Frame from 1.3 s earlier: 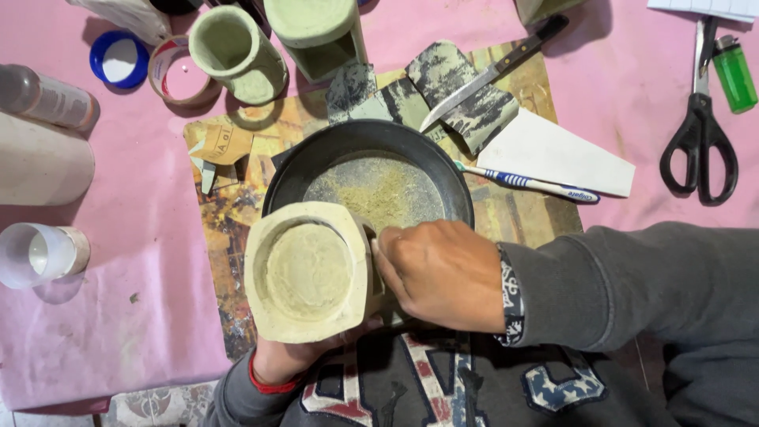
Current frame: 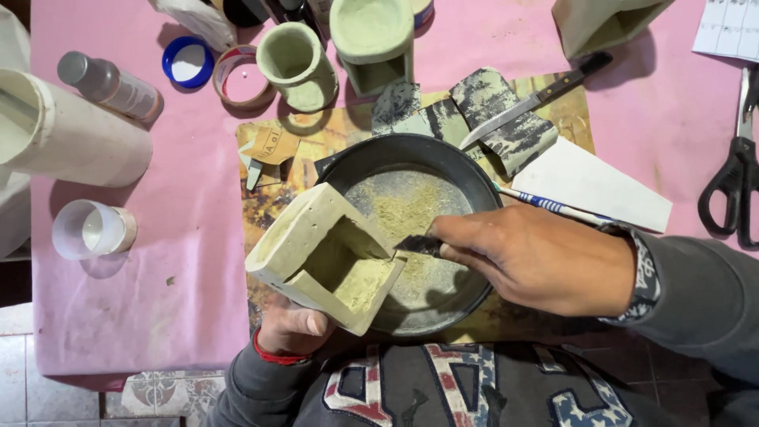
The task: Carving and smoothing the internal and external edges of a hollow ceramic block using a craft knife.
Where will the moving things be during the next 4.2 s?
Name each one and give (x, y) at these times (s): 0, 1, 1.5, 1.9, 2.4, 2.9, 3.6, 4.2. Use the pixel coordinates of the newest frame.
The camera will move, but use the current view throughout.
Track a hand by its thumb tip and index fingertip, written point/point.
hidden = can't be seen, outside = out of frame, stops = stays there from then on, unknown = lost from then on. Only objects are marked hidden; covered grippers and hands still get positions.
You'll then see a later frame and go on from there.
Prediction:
hollow pale ceramic block with round recess: (325, 259) (327, 268) (324, 275) (327, 281) (327, 277) (319, 276) (327, 264) (327, 275)
red-handled craft knife: (425, 247) (482, 281) (472, 276) (474, 280) (462, 269) (456, 270) (446, 261) (472, 272)
left hand: (318, 320)/(330, 239) (355, 347)/(343, 263) (366, 350)/(355, 280) (370, 360)/(364, 288) (368, 351)/(358, 278) (366, 350)/(358, 285) (376, 331)/(370, 280) (375, 350)/(369, 291)
right hand: (446, 261)/(438, 250) (507, 313)/(424, 284) (484, 306)/(417, 272) (492, 311)/(418, 278) (472, 305)/(415, 267) (463, 304)/(409, 261) (449, 291)/(402, 249) (494, 300)/(422, 266)

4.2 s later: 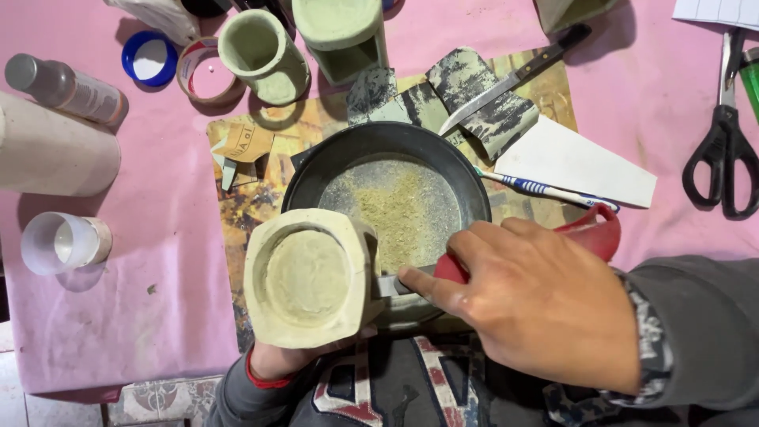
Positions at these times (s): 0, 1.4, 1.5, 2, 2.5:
red-handled craft knife: (454, 269) (436, 261) (437, 261) (451, 271) (458, 276)
left hand: (365, 350)/(354, 291) (367, 334)/(353, 273) (367, 343)/(354, 275) (366, 337)/(353, 271) (365, 332)/(354, 268)
right hand: (478, 298)/(403, 266) (446, 290)/(388, 253) (459, 290)/(391, 255) (470, 300)/(404, 265) (480, 307)/(409, 274)

